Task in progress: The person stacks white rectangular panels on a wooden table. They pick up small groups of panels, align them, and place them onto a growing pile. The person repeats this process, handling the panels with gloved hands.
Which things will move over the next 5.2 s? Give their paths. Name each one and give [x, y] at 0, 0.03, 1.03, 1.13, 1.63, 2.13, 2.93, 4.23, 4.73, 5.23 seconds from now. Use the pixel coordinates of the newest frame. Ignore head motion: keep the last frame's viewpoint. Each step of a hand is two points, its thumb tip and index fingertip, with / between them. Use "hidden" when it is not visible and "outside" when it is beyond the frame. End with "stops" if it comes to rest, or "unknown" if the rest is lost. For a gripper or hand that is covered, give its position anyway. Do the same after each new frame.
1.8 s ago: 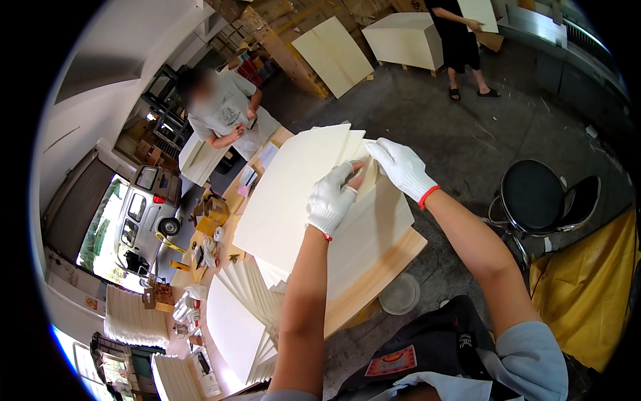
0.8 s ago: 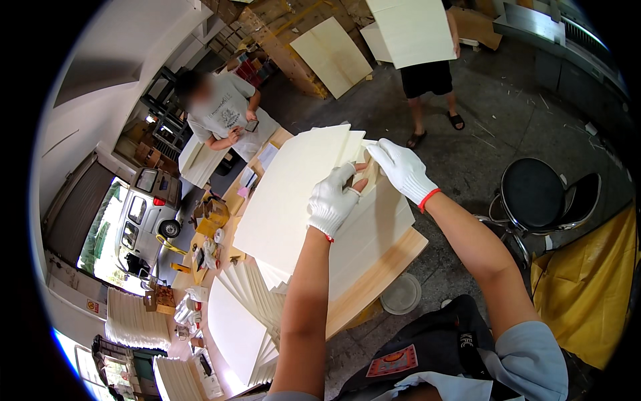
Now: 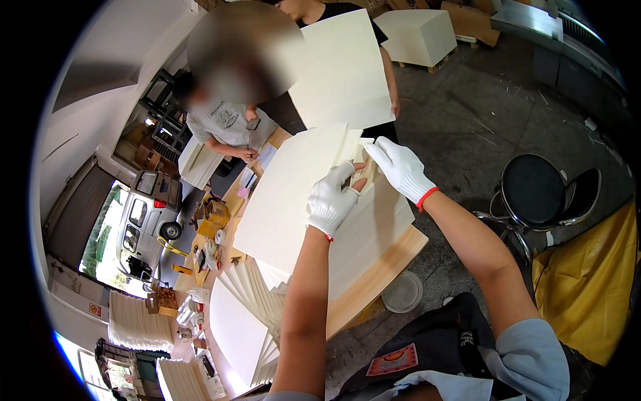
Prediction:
fanned bunch of white sheets: [296, 193] [296, 194] [293, 196] [292, 197] [293, 202] [331, 254] [230, 337] [233, 331] stops
left hand: [360, 181]/[359, 165] [360, 181]/[359, 166] [355, 187]/[361, 161] [354, 186]/[357, 160] [335, 276]/[340, 269] [326, 298]/[331, 286] [252, 359]/[251, 356] [373, 354]/[370, 348] [389, 332]/[389, 325] [388, 333]/[389, 327]
right hand: [368, 146]/[373, 150] [368, 146]/[373, 151] [372, 137]/[383, 142] [376, 133]/[377, 135] [323, 197]/[325, 195] [412, 230]/[406, 224] [251, 331]/[263, 329] [464, 307]/[471, 307] [466, 309]/[470, 310] [468, 312]/[472, 313]

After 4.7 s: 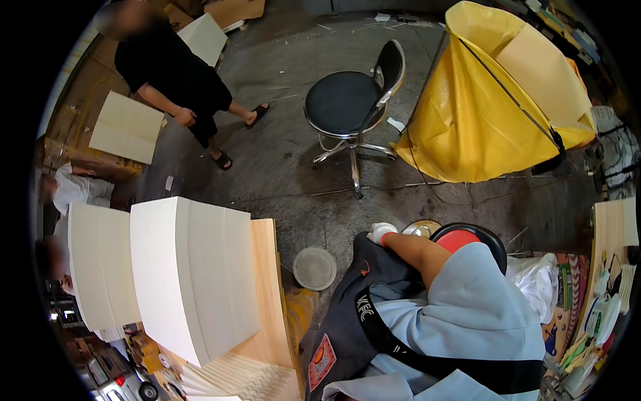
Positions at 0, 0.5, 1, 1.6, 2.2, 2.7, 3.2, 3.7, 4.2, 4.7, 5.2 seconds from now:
tall stack of white sheets: [192, 276] [192, 276] [192, 276] [192, 276] [192, 276] [192, 276] [192, 276] [192, 276] [203, 273] [215, 273] [202, 284]
left hand: [330, 308]/[325, 303] [330, 309]/[326, 305] [330, 312]/[328, 308] [329, 309]/[329, 305] [342, 299]/[343, 297] [371, 303]/[373, 302] [367, 314]/[365, 300] [252, 337]/[247, 329] [254, 332]/[252, 325] [268, 339]/[263, 331] [262, 357]/[247, 360]
right hand: [367, 236]/[372, 233] [372, 237]/[377, 234] [372, 238]/[377, 236] [378, 237]/[381, 235] [421, 296]/[419, 297] [438, 316]/[435, 317] [438, 291]/[437, 296] [279, 199]/[277, 199] [228, 193]/[229, 200] [239, 187]/[238, 194] [203, 159]/[211, 169]

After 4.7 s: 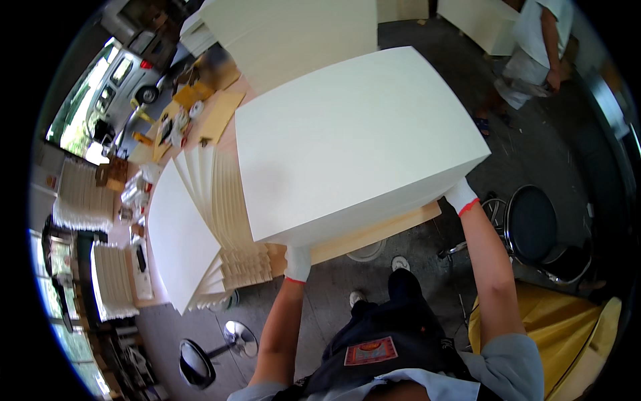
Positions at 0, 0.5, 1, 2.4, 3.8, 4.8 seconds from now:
tall stack of white sheets: [353, 155] [383, 181] stops
left hand: [291, 233]/[296, 221] [325, 291]/[320, 282] [419, 131]/[416, 119] [439, 144]/[441, 120] [446, 146]/[442, 122] [433, 137]/[443, 116]
right hand: [447, 153]/[436, 152] [507, 137]/[491, 142] [457, 126]/[483, 128] [479, 101]/[466, 116] [475, 101]/[466, 120] [474, 109]/[464, 125]

